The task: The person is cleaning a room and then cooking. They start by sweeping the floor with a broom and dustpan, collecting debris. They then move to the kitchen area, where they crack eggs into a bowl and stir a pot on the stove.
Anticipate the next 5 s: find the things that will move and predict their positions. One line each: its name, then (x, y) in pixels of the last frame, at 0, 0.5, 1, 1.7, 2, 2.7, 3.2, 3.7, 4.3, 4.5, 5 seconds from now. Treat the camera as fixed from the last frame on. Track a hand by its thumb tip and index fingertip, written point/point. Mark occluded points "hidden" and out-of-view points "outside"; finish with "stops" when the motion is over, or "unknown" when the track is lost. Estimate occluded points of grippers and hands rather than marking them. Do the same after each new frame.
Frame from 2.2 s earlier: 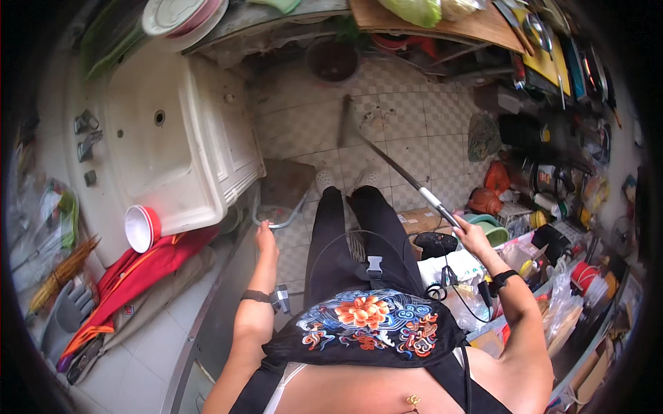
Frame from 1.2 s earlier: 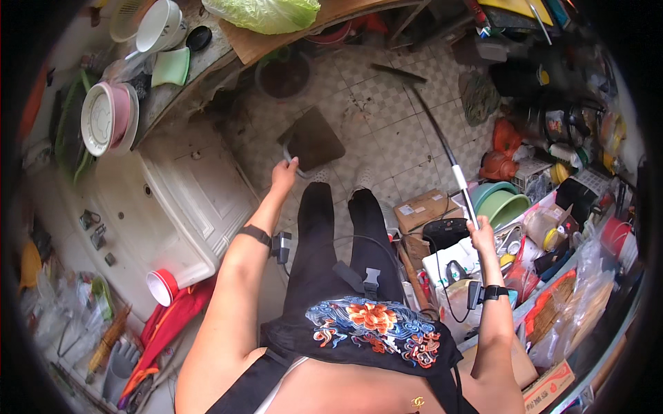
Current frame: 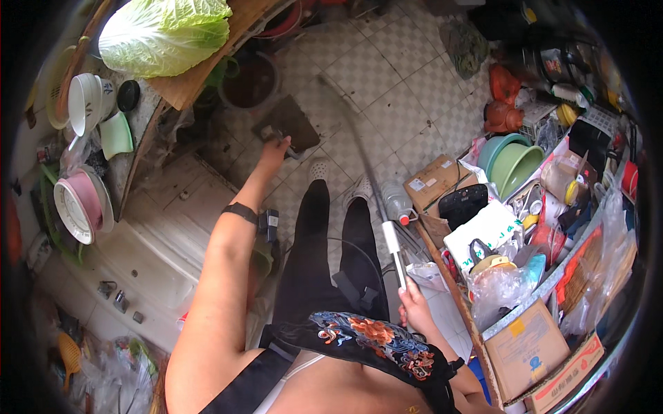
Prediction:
long-handled broom: (373, 186) (342, 200) (384, 170) (355, 191) (377, 155) (379, 140) (372, 212) (407, 142) (389, 89) (386, 107) (397, 122)
dustpan with grey handle: (287, 127) (277, 131) (276, 143) (276, 148) (281, 163) (317, 215) (321, 215) (313, 202) (267, 212) (249, 202) (251, 161)
left hand: (290, 137)/(286, 147) (295, 150)/(284, 159) (276, 160)/(274, 168) (271, 156)/(273, 165) (280, 182)/(287, 188) (319, 228)/(329, 231) (324, 227)/(332, 228) (315, 226)/(325, 227) (245, 257)/(227, 234) (230, 209)/(233, 201) (340, 81)/(326, 93)
right hand: (402, 292)/(407, 278) (378, 275)/(374, 271) (410, 254)/(419, 233) (425, 272)/(426, 251) (448, 211)/(445, 192) (444, 175)/(440, 153) (454, 220)/(447, 204) (488, 177)/(480, 170) (443, 117)/(437, 105) (449, 134)/(442, 122) (452, 158)/(446, 144)

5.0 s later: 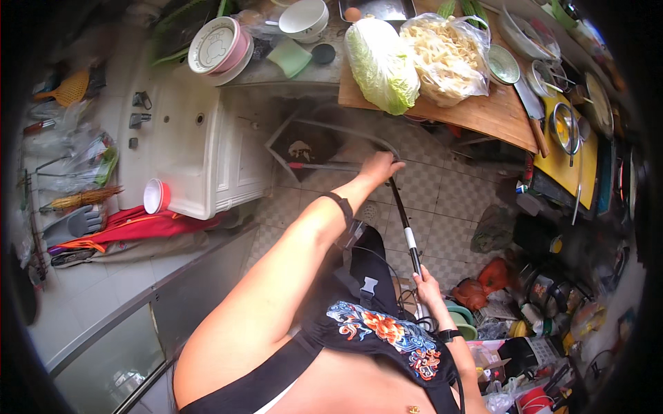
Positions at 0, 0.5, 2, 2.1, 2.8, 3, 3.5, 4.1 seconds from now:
long-handled broom: (405, 223) (409, 226) (435, 201) (431, 200) (343, 203) (304, 200) (245, 227) (256, 196)
dustpan with grey handle: (308, 148) (300, 136) (294, 222) (292, 222) (269, 209) (272, 217) (253, 238) hidden
left hand: (404, 165)/(388, 163) (399, 172)/(387, 168) (310, 241)/(305, 235) (308, 241)/(303, 235) (286, 226)/(284, 222) (293, 250)/(292, 246) (258, 250)/(251, 244) (231, 241)/(234, 243)
right hand: (416, 275)/(420, 264) (413, 281)/(418, 271) (478, 241)/(471, 232) (476, 241)/(468, 231) (312, 227)/(317, 212) (253, 215)/(257, 212) (262, 204)/(266, 200) (395, 203)/(397, 198)

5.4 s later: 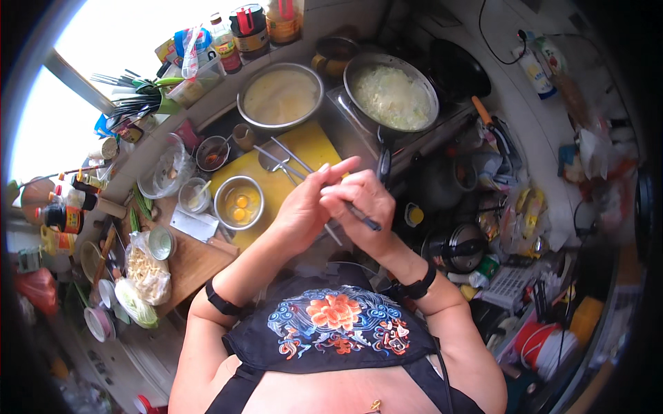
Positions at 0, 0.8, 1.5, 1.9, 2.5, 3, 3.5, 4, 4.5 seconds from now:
pair of chopsticks: (316, 181) (374, 112) (368, 111) (392, 101) (402, 116) (402, 117) (408, 125) (400, 116) (397, 123)
black-handled pan of noodle soup: (391, 95) (391, 95) (380, 105) (374, 111) stops
left hand: (323, 165)/(354, 164) (304, 214)/(311, 210) (353, 195)/(341, 183) (334, 192)/(329, 188) (286, 217)/(279, 209) (255, 246)/(252, 241) (251, 246)/(247, 240) (252, 252)/(248, 247) (256, 251)/(252, 246)
right hand: (329, 198)/(334, 191) (369, 115)/(367, 110) (363, 114)/(360, 112) (396, 94)/(392, 96) (409, 111)/(403, 109) (403, 118)/(403, 114) (403, 126)/(403, 122) (399, 113)/(398, 110) (392, 124)/(391, 119)

